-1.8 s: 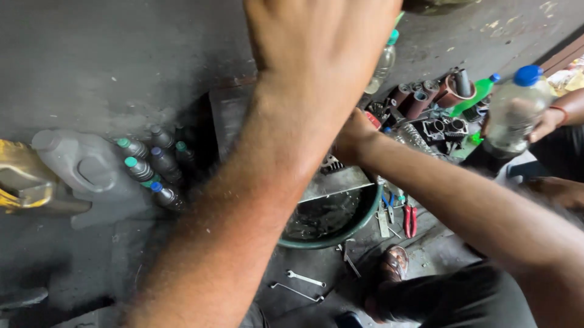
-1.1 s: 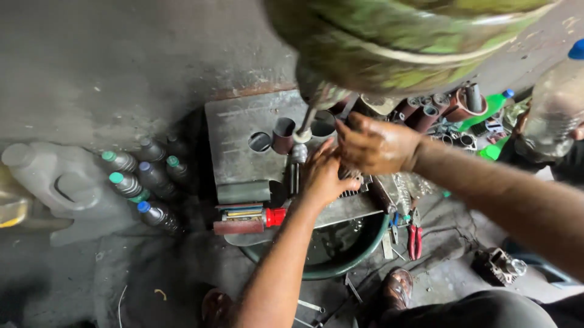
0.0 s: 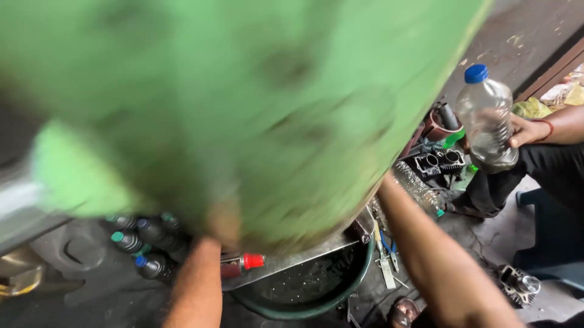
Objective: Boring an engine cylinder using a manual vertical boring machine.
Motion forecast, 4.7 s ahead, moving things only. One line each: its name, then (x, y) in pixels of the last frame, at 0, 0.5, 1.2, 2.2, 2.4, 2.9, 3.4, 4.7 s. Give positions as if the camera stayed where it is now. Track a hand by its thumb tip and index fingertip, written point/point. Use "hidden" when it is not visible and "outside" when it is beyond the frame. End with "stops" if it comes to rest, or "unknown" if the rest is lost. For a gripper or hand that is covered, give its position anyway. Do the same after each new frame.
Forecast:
teal-capped bottle of dark oil: (386, 190) (437, 244) (475, 245) (458, 215) (468, 221) (455, 239) (462, 240) (433, 207)
small silver piston: (348, 180) (348, 180) (348, 180) (350, 170) (351, 168) (324, 205) (323, 203) (322, 198)
left hand: (233, 191)/(220, 176) (308, 209)/(314, 206) (312, 203)/(311, 204) (354, 183)/(349, 164) (352, 183)/(351, 164) (329, 220)/(330, 198) (323, 188)/(327, 189) (327, 200)/(326, 182)
right hand: (358, 136)/(370, 119) (411, 232)/(406, 210) (438, 232)/(426, 206) (436, 227)/(444, 200) (440, 217)/(436, 202) (427, 229)/(414, 213) (431, 224)/(421, 213) (415, 216)/(418, 182)

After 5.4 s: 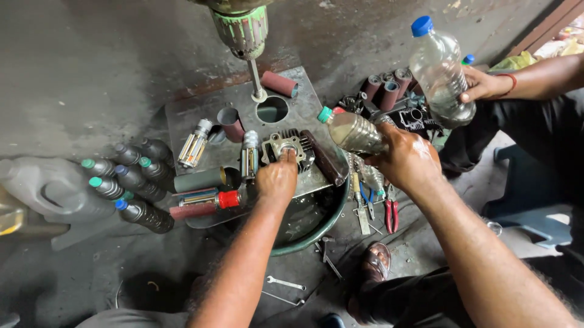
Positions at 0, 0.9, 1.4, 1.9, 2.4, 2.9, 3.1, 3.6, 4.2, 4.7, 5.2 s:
teal-capped bottle of dark oil: (379, 143) (381, 126) (382, 119) (354, 109) (306, 103) stops
small silver piston: (288, 150) hidden hidden hidden hidden hidden (324, 148) hidden hidden hidden hidden
honing tool with red collar: (210, 199) (210, 199) (210, 199) (210, 199) (210, 199) (210, 199) (212, 218) (289, 158) (286, 147) (270, 168) hidden
maroon abrasive sleeve with blue interior: (193, 210) (193, 210) (193, 210) (193, 210) (193, 210) (208, 227) (211, 225) (266, 200) (233, 184) (206, 171) (206, 171)
finned engine cylinder block: (288, 153) (299, 151) (297, 149) (292, 170) (288, 170) (288, 170) (288, 170) (288, 170) (288, 170) (299, 181) (305, 173)
left hand: (286, 166)/(290, 151) (308, 156)/(307, 156) (320, 144)/(317, 143) (289, 165)/(285, 165) (216, 180)/(199, 162) (215, 240)/(211, 213) (220, 233)/(214, 210) (280, 205)/(261, 184) (245, 162)/(215, 139) (301, 175)/(297, 156) (317, 175)/(304, 155)
right hand: (368, 162)/(376, 127) (366, 147)/(386, 122) (369, 140)/(390, 110) (339, 126)/(354, 99) (317, 132)/(344, 103) (308, 177)/(323, 152) (291, 200)/(300, 188) (312, 137)/(297, 137) (287, 152)/(294, 142) (290, 175)/(289, 144) (316, 167)/(309, 155)

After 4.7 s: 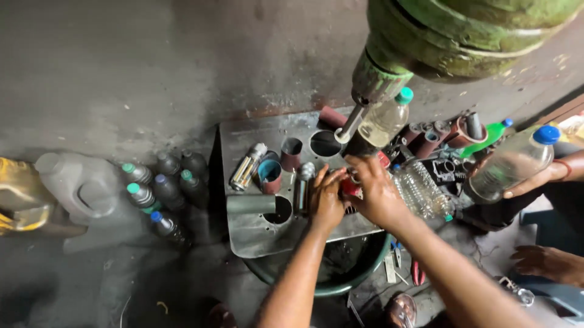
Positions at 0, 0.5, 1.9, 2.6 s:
finned engine cylinder block: (347, 200) (357, 194) (352, 204) (349, 195)
left hand: (345, 195)/(346, 175) (366, 197)/(357, 176) (362, 202)/(351, 177) (376, 136)/(317, 83)
right hand: (346, 194)/(350, 164) (364, 190)/(358, 176) (364, 192)/(363, 186) (342, 187)/(340, 178)

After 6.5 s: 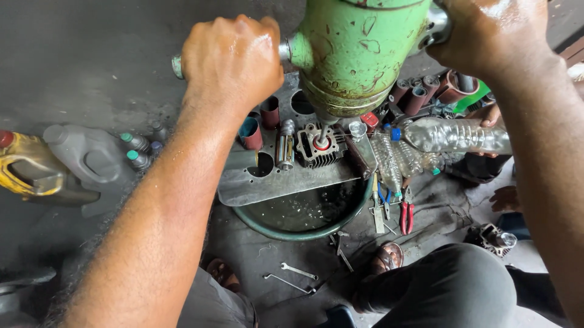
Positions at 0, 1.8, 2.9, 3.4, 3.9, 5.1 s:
green boring machine with two handles: (356, 50) (360, 47) (370, 42) (376, 38) (364, 41) (361, 20)
honing tool with red collar: (322, 143) (321, 145) (319, 142) (323, 142) (320, 148) (319, 175)
left hand: (265, 59)/(258, 42) (257, 26)/(258, 8) (269, 44)/(261, 27) unknown

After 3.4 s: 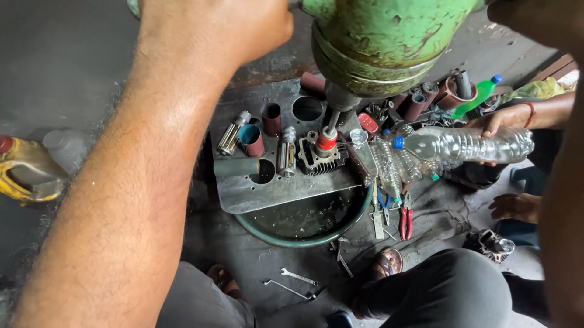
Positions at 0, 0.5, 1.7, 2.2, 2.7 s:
green boring machine with two handles: (383, 38) (372, 41) (377, 21) (389, 3) (372, 8)
honing tool with red collar: (326, 143) (324, 150) (324, 178) (326, 157) (324, 149)
right hand: (484, 11)/(485, 6) (472, 47)/outside (468, 56)/outside (473, 36)/outside (458, 51)/(468, 10)

